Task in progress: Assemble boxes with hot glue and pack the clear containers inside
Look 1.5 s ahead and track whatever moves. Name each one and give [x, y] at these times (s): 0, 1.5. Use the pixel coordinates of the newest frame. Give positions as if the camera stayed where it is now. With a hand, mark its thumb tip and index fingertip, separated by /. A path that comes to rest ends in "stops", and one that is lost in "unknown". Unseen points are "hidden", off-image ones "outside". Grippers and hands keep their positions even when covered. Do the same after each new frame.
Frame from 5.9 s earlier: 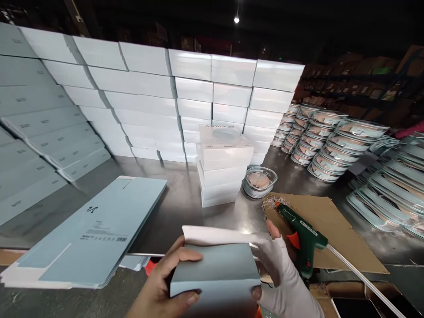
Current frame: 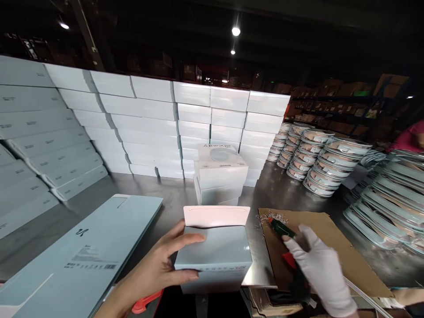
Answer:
light blue cardboard box: [213, 254] [223, 145]
left hand: [197, 272]/[204, 240] [124, 213]/[119, 206]
right hand: [281, 242]/[287, 230] [236, 165]/[235, 139]

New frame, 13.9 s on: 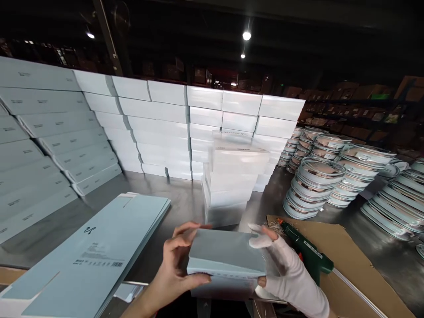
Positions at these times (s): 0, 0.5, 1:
light blue cardboard box: [225, 260] [219, 259] [333, 105]
left hand: [205, 273]/[196, 242] [195, 267]/[202, 256] [155, 222]/[156, 214]
right hand: [254, 279]/[256, 229] [256, 265]/[257, 232] [284, 162]/[312, 110]

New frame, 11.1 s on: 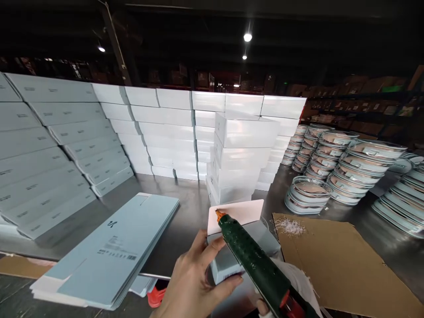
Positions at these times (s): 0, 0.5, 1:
light blue cardboard box: [238, 252] [235, 263] [232, 268]
left hand: [234, 272]/[234, 237] [225, 270]/[223, 242] [212, 293]/[215, 253]

